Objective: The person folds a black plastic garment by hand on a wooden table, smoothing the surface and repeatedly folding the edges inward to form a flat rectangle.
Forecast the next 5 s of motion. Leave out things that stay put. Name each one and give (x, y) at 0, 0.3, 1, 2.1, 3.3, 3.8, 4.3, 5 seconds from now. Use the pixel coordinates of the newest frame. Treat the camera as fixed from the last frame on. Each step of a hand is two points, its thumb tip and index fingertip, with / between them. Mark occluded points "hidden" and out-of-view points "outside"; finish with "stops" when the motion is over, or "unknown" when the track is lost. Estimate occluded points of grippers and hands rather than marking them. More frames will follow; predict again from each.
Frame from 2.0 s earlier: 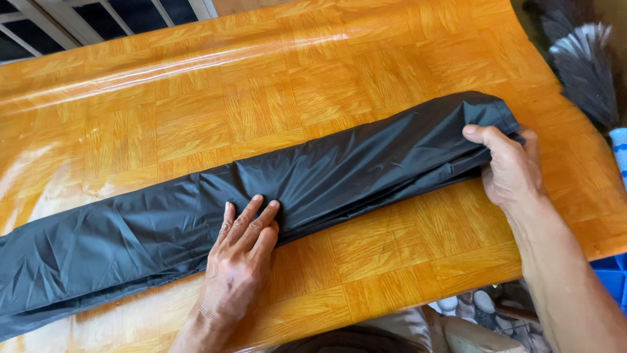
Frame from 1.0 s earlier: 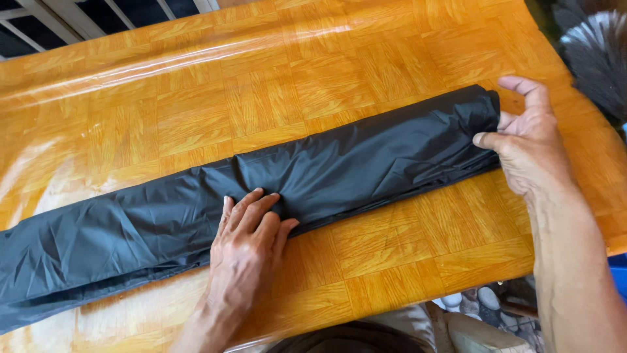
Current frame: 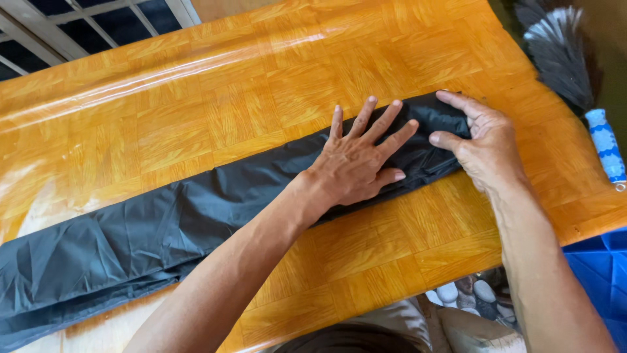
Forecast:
black plastic garment: (220, 214) (228, 204) (263, 201) (237, 210) (248, 200) (234, 203) (227, 206) (222, 208)
left hand: (402, 180)/(416, 128) (404, 186)/(420, 144) (373, 177)/(346, 129) (269, 263)/(240, 205) (233, 199)/(202, 165) (200, 198)/(142, 179) (159, 204)/(91, 189) (114, 215)/(77, 192)
right hand: (429, 145)/(438, 98) (440, 132)/(469, 84) (381, 145)/(380, 112) (236, 215)/(222, 179) (255, 242)/(228, 184) stops

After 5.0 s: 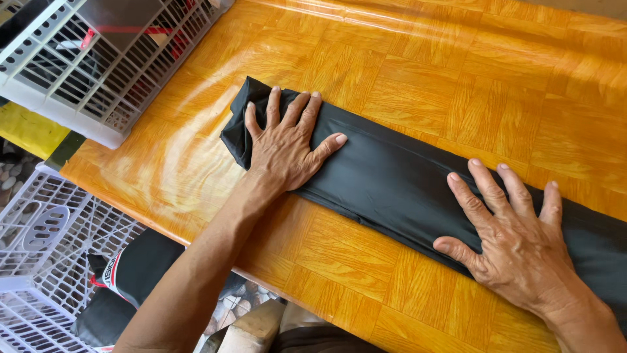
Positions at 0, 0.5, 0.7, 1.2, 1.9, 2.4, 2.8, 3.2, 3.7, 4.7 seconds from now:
black plastic garment: (436, 204) (437, 199) (435, 201) (437, 201) (447, 208) (455, 215) (451, 212) (449, 210) (462, 212) (448, 214)
left hand: (343, 142)/(320, 100) (316, 209)/(324, 160) (302, 185)/(312, 163) (293, 159)/(305, 155) (308, 146)/(291, 159) (280, 136)/(276, 121) (199, 103)/(197, 92) (347, 183)/(350, 127) (218, 130)/(207, 128) (253, 149)/(211, 143)
right hand: (441, 252)/(453, 183) (431, 277)/(452, 184) (423, 287)/(446, 186) (410, 234)/(413, 194) (428, 222)/(413, 200) (426, 223)/(413, 210) (424, 230)/(409, 208) (423, 233)/(410, 208) (423, 230)/(413, 204) (424, 220)/(389, 203)

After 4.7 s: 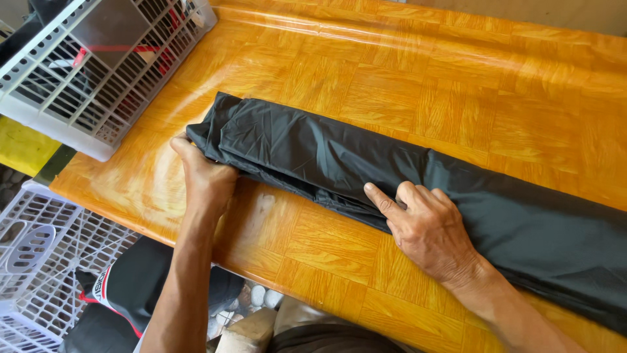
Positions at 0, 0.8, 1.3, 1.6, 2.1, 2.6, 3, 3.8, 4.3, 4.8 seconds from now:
black plastic garment: (421, 196) (423, 196) (421, 196) (427, 197) (423, 193) (429, 196) (423, 197) (416, 196) (414, 196) (408, 196)
left hand: (241, 150)/(201, 146) (258, 140)/(252, 154) (257, 144)/(248, 155) (267, 156)/(165, 127) (402, 190)/(411, 157) (404, 213)/(413, 163) (410, 214)/(413, 160) (356, 149)/(291, 106) (316, 133)/(281, 109) (317, 143)/(274, 107)
right hand: (401, 205)/(368, 191) (396, 214)/(368, 190) (394, 220)/(366, 194) (402, 213)/(371, 193) (397, 215)/(389, 214) (427, 186)/(429, 153) (413, 199)/(417, 159) (407, 202)/(416, 160) stops

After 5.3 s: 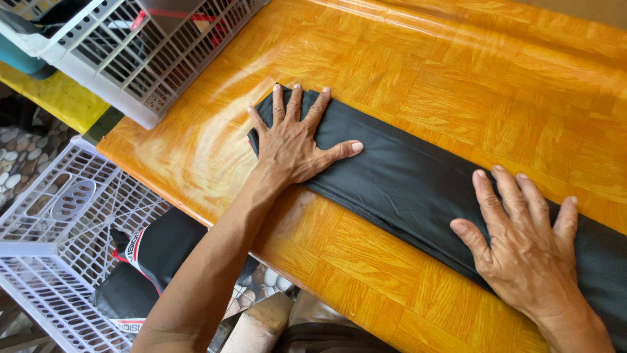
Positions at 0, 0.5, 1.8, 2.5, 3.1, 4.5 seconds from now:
black plastic garment: (446, 211) (440, 204) (446, 207) (417, 197) (413, 192) (412, 192)
left hand: (360, 151)/(332, 94) (330, 116)/(297, 93) (339, 125)/(314, 90) (307, 119)/(297, 89) (253, 133)/(245, 115) (257, 127)/(260, 91)
right hand: (457, 233)/(480, 182) (451, 238)/(478, 181) (451, 244)/(483, 181) (302, 132)/(314, 100) (279, 156)/(302, 111) (281, 155)/(303, 110)

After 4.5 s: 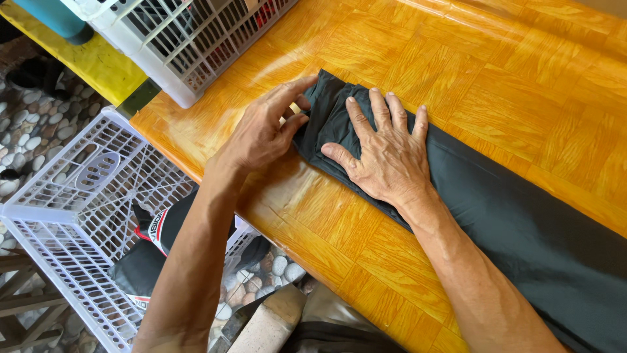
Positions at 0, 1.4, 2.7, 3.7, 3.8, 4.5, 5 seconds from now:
left hand: (304, 120)/(313, 83) (329, 87)/(322, 70) (358, 83)/(351, 73) (326, 136)/(335, 111) (320, 142)/(330, 113) (325, 138)/(321, 107) (342, 132)/(348, 118)
right hand: (326, 153)/(352, 107) (325, 154)/(352, 107) (326, 153)/(362, 101) (344, 137)/(362, 106) stops

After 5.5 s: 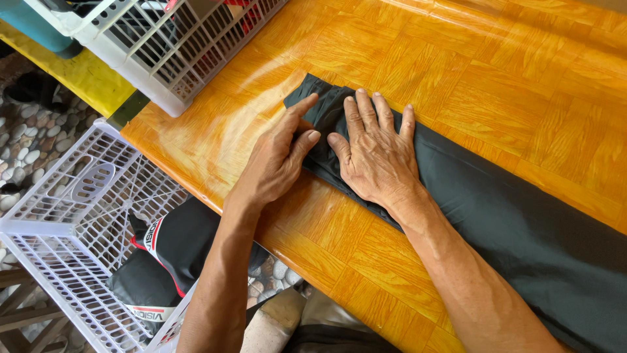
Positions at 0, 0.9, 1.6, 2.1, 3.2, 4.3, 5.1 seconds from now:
black plastic garment: (458, 208) (459, 209) (463, 217) (465, 220) (459, 214) stops
left hand: (315, 138)/(315, 102) (309, 150)/(300, 144) (297, 161)/(311, 155) (343, 125)/(361, 96) (287, 135)/(272, 105) (292, 167)/(282, 138) (337, 131)/(335, 99)
right hand: (330, 142)/(349, 107) (314, 166)/(344, 107) (310, 173)/(336, 115) (303, 181)/(358, 103) (304, 181)/(350, 107) (303, 181)/(349, 108) (313, 184)/(343, 115)

